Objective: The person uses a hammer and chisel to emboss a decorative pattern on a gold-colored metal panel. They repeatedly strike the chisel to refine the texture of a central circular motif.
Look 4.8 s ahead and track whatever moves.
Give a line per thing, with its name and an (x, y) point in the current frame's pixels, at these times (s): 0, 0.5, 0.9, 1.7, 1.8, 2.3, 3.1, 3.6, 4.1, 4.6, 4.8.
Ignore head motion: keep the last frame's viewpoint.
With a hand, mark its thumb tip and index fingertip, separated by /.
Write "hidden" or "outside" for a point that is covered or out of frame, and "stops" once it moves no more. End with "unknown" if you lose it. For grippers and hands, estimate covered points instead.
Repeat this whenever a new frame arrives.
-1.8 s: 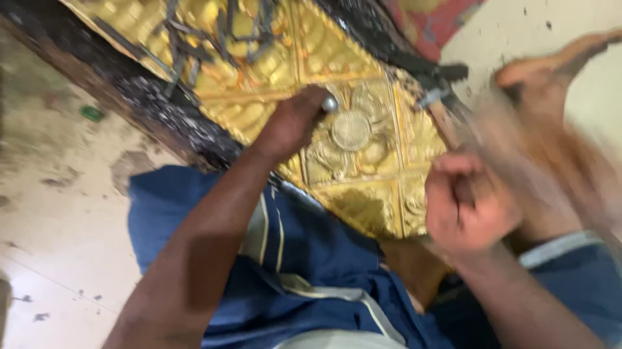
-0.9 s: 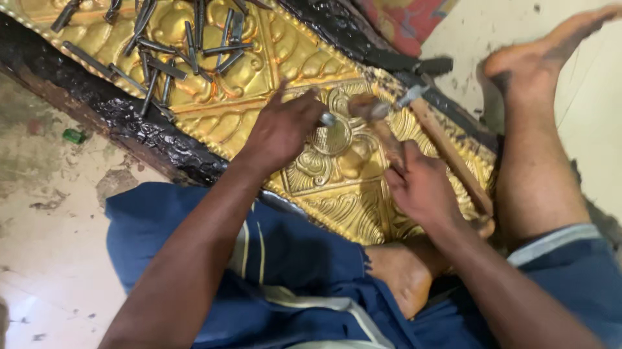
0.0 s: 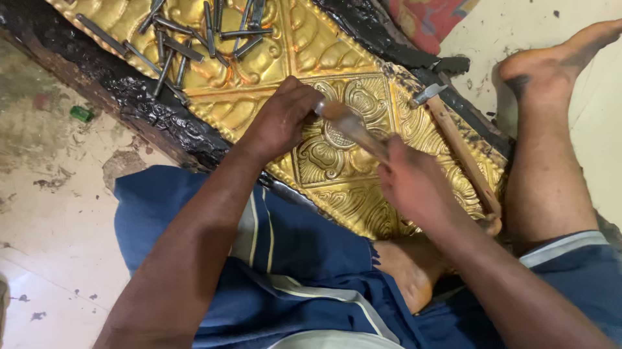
ball-peen hammer with short brown handle: (365, 139) (404, 95) (402, 97) (401, 67) (500, 38) (425, 49) (410, 110) (488, 107) (478, 130) (441, 122) (453, 116)
thick steel chisel: (319, 107) (308, 108) (310, 96) (315, 90) (318, 75) (329, 77) (351, 78) (367, 91) (357, 107) (330, 87) (318, 60)
left hand: (311, 108)/(317, 100) (308, 105)/(318, 90) (309, 103)/(316, 86) (316, 96)/(317, 76) (319, 94)/(315, 76) (328, 94)/(327, 71) (343, 92)/(352, 73) (348, 100)/(356, 93) (352, 111)/(350, 105) (328, 94)/(337, 82) (324, 77)/(320, 60)
right hand: (391, 163)/(399, 141) (409, 152)/(410, 137) (401, 150)/(405, 152) (408, 117)/(428, 105) (446, 80)/(460, 75) (418, 111)/(429, 90) (406, 146)/(423, 110) (436, 151)/(451, 138) (430, 159)/(440, 146) (427, 153)/(440, 149) (432, 154)/(439, 144)

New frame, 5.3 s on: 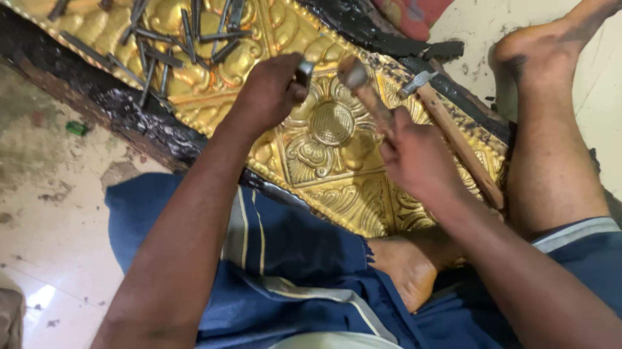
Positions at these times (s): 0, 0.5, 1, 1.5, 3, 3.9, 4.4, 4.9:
ball-peen hammer with short brown handle: (373, 103) (419, 67) (460, 100) (360, 141) (289, 80) (348, 71) (416, 56) (497, 98)
thick steel chisel: (303, 74) (300, 93) (295, 119) (305, 129) (272, 79) (289, 86) (289, 102) (310, 97)
left hand: (305, 95)/(305, 76) (294, 108)/(297, 94) (281, 125)/(294, 108) (299, 131)/(307, 118) (284, 103)/(283, 88) (294, 98)/(291, 71) (284, 113)/(292, 97) (303, 107)/(303, 93)
right hand: (390, 142)/(401, 127) (407, 134)/(414, 126) (395, 145)/(416, 125) (381, 165)/(389, 153) (352, 104)/(343, 84) (371, 115)/(375, 95) (396, 138)/(412, 131) (408, 134)/(415, 119)

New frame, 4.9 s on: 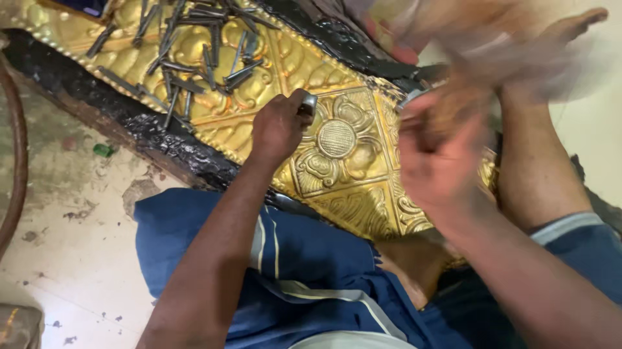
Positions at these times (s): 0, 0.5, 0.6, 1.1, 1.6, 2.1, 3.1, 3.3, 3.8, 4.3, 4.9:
ball-peen hammer with short brown handle: (466, 87) (370, 125) (402, 104) (445, 139) (398, 106) (500, 83) (356, 132) (409, 212) (378, 128) (354, 124) (396, 121)
thick steel chisel: (307, 105) (321, 101) (322, 108) (324, 119) (313, 124) (287, 108) (303, 134) (309, 134) (306, 122) (298, 105) (320, 109)
left hand: (301, 114)/(301, 101) (313, 111)/(314, 101) (316, 114)/(314, 104) (307, 117)/(314, 113) (297, 117)/(306, 107) (280, 118)/(294, 106) (297, 135)/(305, 114) (305, 133)/(309, 117) (294, 118)/(302, 103) (289, 113)/(296, 104) (301, 117)/(310, 110)
right hand: (396, 125)/(401, 111) (396, 149)/(400, 136) (402, 136)/(411, 127) (410, 130)/(415, 129) (408, 132)/(413, 124) (426, 126)/(436, 116) (381, 144)/(381, 151) (380, 162)/(384, 146) (394, 153)/(404, 144) (381, 131)/(388, 118) (387, 150)/(392, 135)

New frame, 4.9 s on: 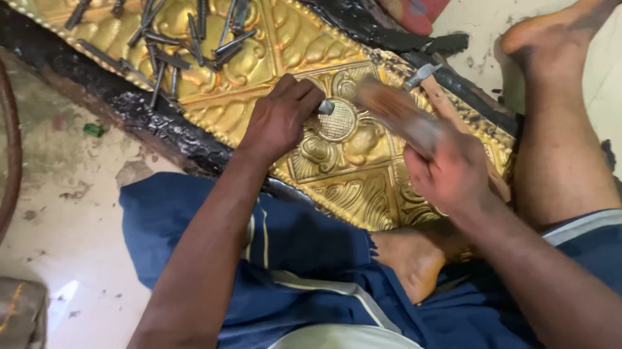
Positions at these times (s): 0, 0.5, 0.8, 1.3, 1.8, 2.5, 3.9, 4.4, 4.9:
ball-peen hammer with short brown handle: (408, 124) (384, 142) (499, 70) (502, 88) (466, 80) (462, 54) (439, 89) (370, 129) (440, 104)
thick steel chisel: (326, 108) (330, 130) (286, 82) (307, 86) (310, 87) (295, 98) (311, 101) (324, 114) (283, 81)
left hand: (305, 115)/(315, 108) (309, 124)/(319, 116) (290, 98)/(292, 81) (298, 100)/(308, 88) (304, 95)/(305, 83) (292, 111)/(297, 98) (306, 111)/(310, 100) (311, 115)/(319, 108) (272, 99)/(277, 83)
right hand: (397, 156)/(403, 140) (406, 160)/(409, 147) (469, 127)/(476, 124) (429, 134)/(438, 127) (413, 117)/(418, 111) (394, 105)/(411, 82) (403, 129)/(412, 117) (397, 151)/(405, 136) (427, 138)/(432, 129)

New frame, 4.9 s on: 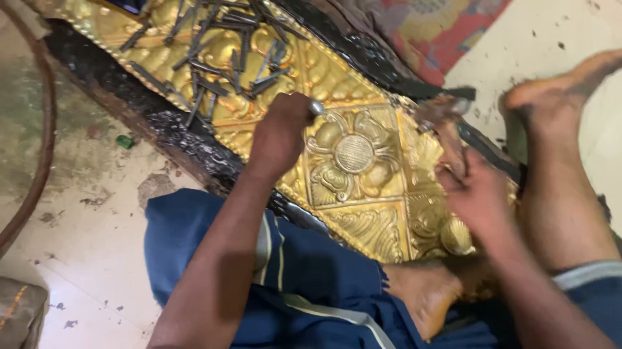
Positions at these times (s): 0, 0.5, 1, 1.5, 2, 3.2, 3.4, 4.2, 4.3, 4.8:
ball-peen hammer with short brown handle: (450, 143) (479, 69) (471, 64) stops
small cross-peen hammer with long pale handle: (462, 177) (462, 177) (458, 172) (462, 166) (479, 146) (587, 67) (451, 182) (369, 254) (383, 241) (387, 151)
thick steel chisel: (315, 109) (141, 62) (162, 51) (177, 56) hidden (183, 62) stops
slim steel punch: hidden hidden hidden hidden (219, 93) (279, 137) (276, 142) (299, 114) (304, 119) (318, 118)
left hand: (300, 124)/(307, 111) (149, 70)/(136, 56) (210, 72)/(198, 66) (214, 73)/(195, 69) (247, 112)/(241, 97) (284, 134)/(274, 122) (282, 143)/(273, 127) (305, 120)/(303, 114) (309, 124)/(309, 117) (313, 127)/(321, 119)
right hand: (438, 172)/(443, 165) (468, 99)/(480, 66) (472, 178)/(476, 153) (461, 186)/(471, 164) (475, 177)/(479, 168) (535, 109)/(537, 110) (445, 204)/(440, 198) (384, 289)/(378, 272) (397, 279)/(394, 260) (420, 201)/(429, 169)

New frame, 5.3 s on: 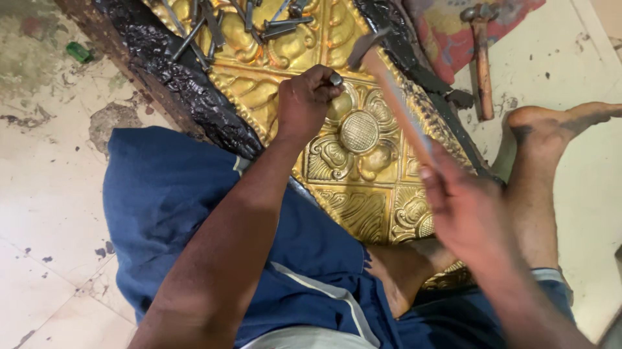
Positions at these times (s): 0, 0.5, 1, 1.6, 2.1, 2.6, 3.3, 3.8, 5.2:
small cross-peen hammer with long pale handle: (404, 116) (401, 132) hidden hidden (616, 93) (505, 110) (414, 196) (406, 190) (404, 173)
slim steel punch: (334, 80) (336, 84) (337, 83) (335, 80) (332, 87) (329, 94) (269, 48) hidden (295, 108)
left hand: (327, 85)/(338, 81) (332, 87)/(338, 81) (328, 89)/(338, 85) (328, 88)/(337, 84) (326, 89)/(335, 86) (324, 98)/(328, 93) (285, 56)/(270, 61) outside (293, 108)/(291, 97)
right hand: (433, 175)/(440, 145) (432, 192)/(435, 154) (466, 138)/(476, 104) (459, 137)/(466, 111) (579, 186)/(557, 169) (472, 175)/(481, 148) (417, 237)/(409, 222) (411, 231)/(402, 217) (389, 201)/(388, 185)

